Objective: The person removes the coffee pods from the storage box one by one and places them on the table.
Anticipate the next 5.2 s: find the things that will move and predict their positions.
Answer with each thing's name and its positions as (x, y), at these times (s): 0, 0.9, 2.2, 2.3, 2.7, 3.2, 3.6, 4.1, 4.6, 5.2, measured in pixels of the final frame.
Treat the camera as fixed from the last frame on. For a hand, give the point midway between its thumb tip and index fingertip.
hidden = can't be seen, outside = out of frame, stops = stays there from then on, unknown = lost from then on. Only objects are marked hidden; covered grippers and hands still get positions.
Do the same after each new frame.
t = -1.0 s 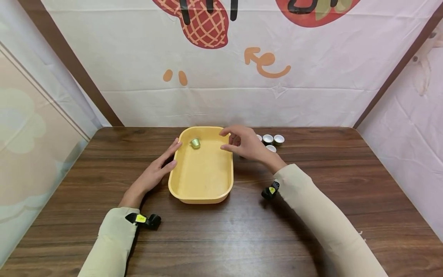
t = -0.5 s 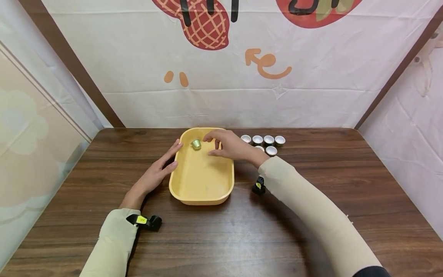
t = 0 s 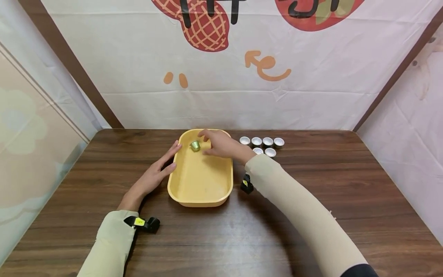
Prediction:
green coffee pod with white lid: (195, 146) (195, 146) (196, 155) (196, 155) (197, 153) (210, 139) (234, 135) (264, 134) (284, 145) (285, 153)
right hand: (193, 144) (187, 148) (185, 158) (186, 157) (187, 154) (198, 141) (222, 137) (252, 135) (270, 145) (272, 153)

